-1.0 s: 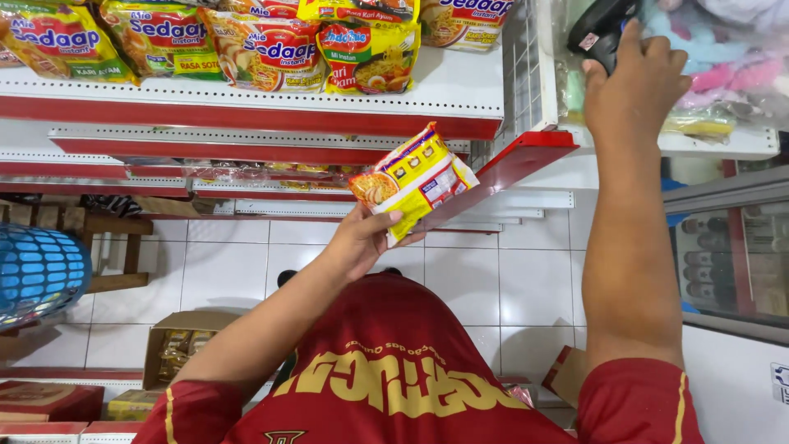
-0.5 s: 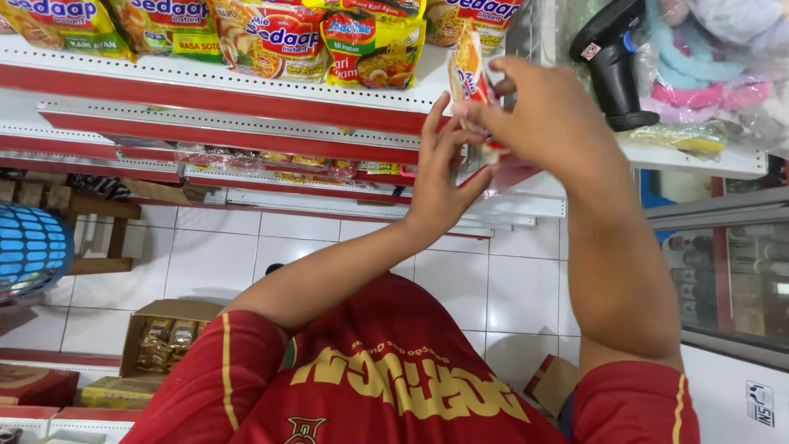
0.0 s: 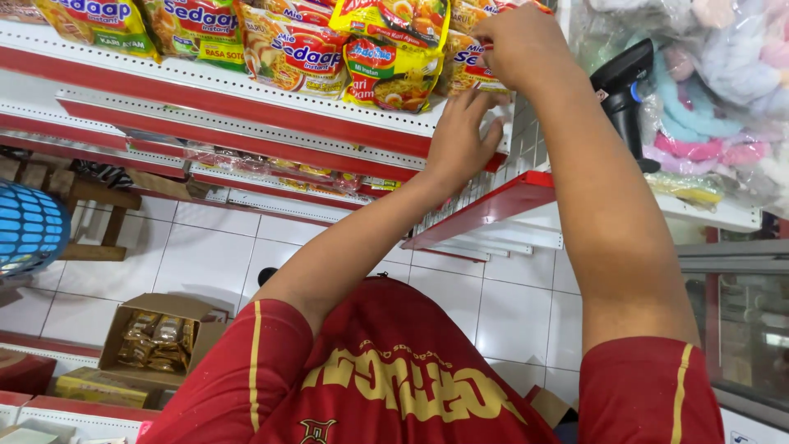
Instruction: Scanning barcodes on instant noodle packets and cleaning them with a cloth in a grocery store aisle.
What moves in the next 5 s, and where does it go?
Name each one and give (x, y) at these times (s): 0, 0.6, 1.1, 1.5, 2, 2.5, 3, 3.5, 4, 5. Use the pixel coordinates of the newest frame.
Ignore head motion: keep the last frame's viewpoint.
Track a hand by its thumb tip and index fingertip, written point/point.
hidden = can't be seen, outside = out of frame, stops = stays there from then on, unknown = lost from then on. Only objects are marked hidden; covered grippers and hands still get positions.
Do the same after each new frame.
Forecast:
white and yellow Mie Sedaap noodle packet: (499, 15) (493, 15) (439, 123) stops
white and yellow Mie Sedaap noodle packet: hidden hidden hidden hidden hidden (126, 266) (126, 266) (151, 286) (100, 275) (32, 286)
left hand: (498, 122)/(500, 98) (495, 98)/(496, 70) (368, 238)/(374, 220) (148, 324)/(149, 324) (44, 430)/(50, 429) outside outside outside outside outside
right hand: (485, 60)/(481, 35) (500, 54)/(505, 38) (394, 191)/(383, 207) (203, 244)/(216, 256) outside outside/(5, 248) (50, 259)/(66, 252) (67, 262)/(75, 258) (35, 275)/(44, 272) outside

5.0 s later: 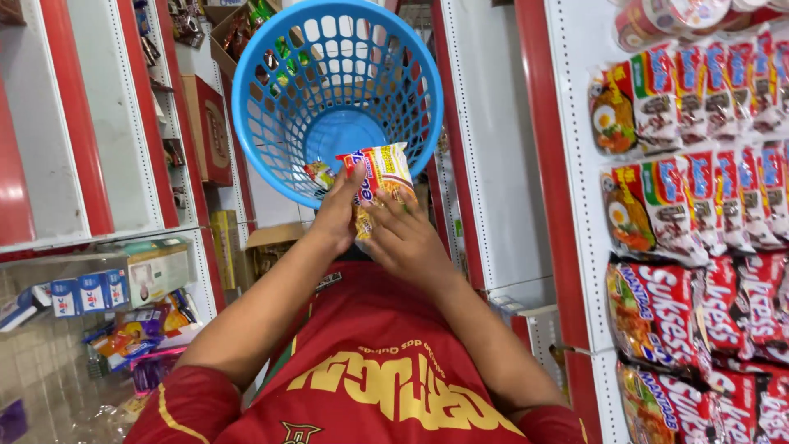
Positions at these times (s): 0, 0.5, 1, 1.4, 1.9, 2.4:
white and yellow Mie Sedaap noodle packet: (380, 187) (358, 207) (383, 271) (402, 311) (506, 365) (527, 366)
left hand: (352, 164)/(371, 157) (315, 187)/(342, 186) (362, 260)/(373, 262) (407, 307)/(411, 313) (564, 428)/(563, 423) (584, 443)/(584, 430)
right hand: (375, 237)/(374, 224) (365, 240)/(371, 222) (392, 331)/(390, 312) (428, 391)/(423, 372) outside outside

